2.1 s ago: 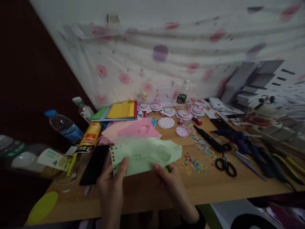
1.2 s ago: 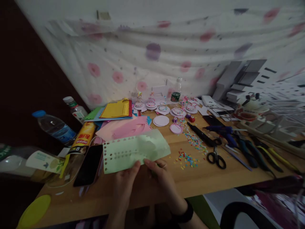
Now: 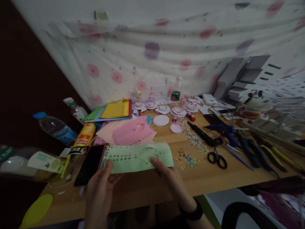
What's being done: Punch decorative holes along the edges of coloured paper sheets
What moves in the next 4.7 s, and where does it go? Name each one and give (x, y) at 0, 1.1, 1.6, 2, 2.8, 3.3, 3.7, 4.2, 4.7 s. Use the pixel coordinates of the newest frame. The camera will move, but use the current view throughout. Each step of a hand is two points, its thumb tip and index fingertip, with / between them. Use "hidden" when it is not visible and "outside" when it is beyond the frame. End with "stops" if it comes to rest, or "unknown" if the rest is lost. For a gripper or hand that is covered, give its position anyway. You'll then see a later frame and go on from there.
light green punched paper sheet: (138, 158) (137, 167) (132, 160) (134, 157) (128, 136) (148, 141) (156, 137) (153, 139) (136, 142)
left hand: (114, 160)/(113, 160) (113, 166)/(111, 165) (107, 161)/(105, 163) (105, 161)/(103, 171) (99, 145)/(105, 152) (114, 154)/(119, 163) (118, 161)/(125, 160) (130, 174)/(132, 183) (106, 176)/(109, 180)
right hand: (153, 158)/(152, 159) (161, 160)/(164, 172) (160, 159)/(167, 173) (162, 155)/(174, 168) (164, 154)/(160, 150) (127, 183)/(121, 174) (133, 173)/(134, 185) (148, 166)/(147, 178) (175, 155)/(171, 175)

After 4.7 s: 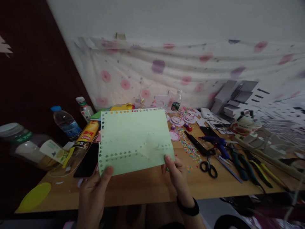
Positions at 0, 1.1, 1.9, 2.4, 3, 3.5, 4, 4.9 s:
light green punched paper sheet: (136, 141) (130, 156) (117, 159) (129, 153) (112, 146) (121, 146) (118, 151) (128, 151)
small green craft punch: hidden (169, 172) (155, 183) (157, 177) (159, 170) (159, 173) (153, 188) (152, 190)
left hand: (108, 167)/(109, 173) (109, 161)/(110, 165) (115, 180)/(113, 187) unknown
right hand: (169, 154)/(164, 174) (164, 159)/(165, 179) (150, 166)/(148, 190) (166, 156)/(165, 173) (165, 165)/(151, 166) (164, 170)/(155, 165) (154, 195)/(147, 180) (157, 189)/(151, 181)

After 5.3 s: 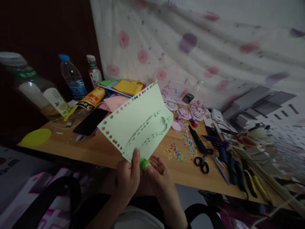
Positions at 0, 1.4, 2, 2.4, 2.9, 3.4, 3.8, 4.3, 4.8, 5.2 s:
light green punched paper sheet: (140, 125) (185, 96) (176, 101) (175, 101) (172, 105) (174, 112) (171, 107) (168, 112) (170, 117) (172, 119)
small green craft punch: (145, 165) (171, 124) (168, 126) (167, 125) (165, 127) (164, 129) (167, 125) (166, 126) (165, 128) (166, 128)
left hand: (138, 150)/(144, 156) (171, 115)/(160, 127) (166, 113)/(168, 119) (167, 120)/(165, 126) (171, 127)/(169, 127) (170, 132)/(169, 133) (169, 122)/(166, 128) (164, 117)/(162, 127) (172, 130)/(169, 126) (174, 131)/(169, 129)
right hand: (148, 168)/(148, 155) (172, 123)/(173, 118) (168, 125)/(168, 124) (166, 127)/(166, 123) (166, 127)/(164, 124) (164, 129)/(164, 129) (166, 127)/(165, 124) (169, 125)/(167, 124) (167, 128)/(167, 125) (166, 129)/(167, 126)

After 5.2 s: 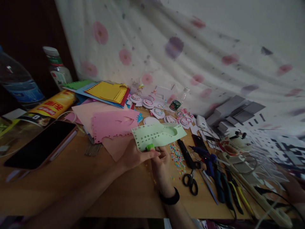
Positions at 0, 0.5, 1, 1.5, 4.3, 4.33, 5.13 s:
light green punched paper sheet: (157, 135) (154, 126) (155, 132) (154, 129) (153, 130) (153, 130) hidden
small green craft punch: (151, 148) (151, 145) (152, 146) (151, 145) (163, 160) (165, 160) (172, 162)
left hand: (160, 154)/(155, 147) (148, 132)/(149, 132) (158, 152)/(154, 145) (157, 147)/(153, 142) unknown
right hand: (150, 150)/(152, 143) (155, 146)/(152, 143) (153, 147)/(152, 143) (152, 147)/(153, 142) (168, 156)/(160, 153) (170, 156)/(161, 154) (176, 154)/(166, 160)

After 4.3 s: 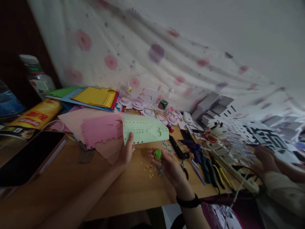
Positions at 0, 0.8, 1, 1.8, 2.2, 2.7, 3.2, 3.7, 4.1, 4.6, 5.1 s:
small green craft punch: (158, 155) (163, 155) (164, 155) (163, 163) (163, 161) (168, 159) (170, 159) (169, 157) (169, 157) (163, 162) (168, 158)
right hand: (161, 150)/(154, 150) (166, 148)/(159, 155) (167, 147)/(159, 154) (152, 163)/(152, 164) (152, 161)/(155, 164) (156, 158)/(159, 159) (158, 156)/(160, 157) (156, 155)/(161, 161) (159, 152)/(163, 161) (151, 163)/(154, 167) (156, 156)/(159, 157)

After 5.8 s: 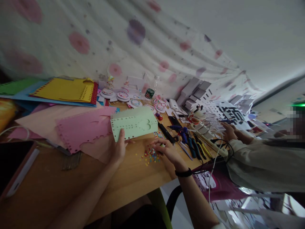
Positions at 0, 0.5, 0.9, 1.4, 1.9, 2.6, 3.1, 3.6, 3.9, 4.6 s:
light green punched paper sheet: (135, 123) (135, 123) (135, 123) (134, 123) (135, 124) (133, 124) (132, 124) (134, 124) (143, 112) (149, 107)
small green craft punch: (163, 145) (161, 146) (162, 145) hidden hidden hidden hidden (161, 147) (157, 128) (158, 118)
left hand: (123, 129)/(125, 126) (124, 128)/(125, 126) (123, 129)/(125, 126) (123, 129)/(125, 127) (124, 128)/(124, 127) (122, 129)/(123, 127) (120, 129)/(123, 127) (131, 130)/(128, 129) (139, 120)/(136, 116) (150, 113)/(145, 111)
right hand: (151, 146)/(151, 146) (150, 147)/(153, 149) (151, 142)/(152, 149) (152, 143)/(155, 147) (145, 150)/(141, 150) (141, 169)/(140, 160) (150, 169)/(147, 162) (162, 147)/(156, 139) (160, 130)/(153, 128) (161, 119)/(154, 117)

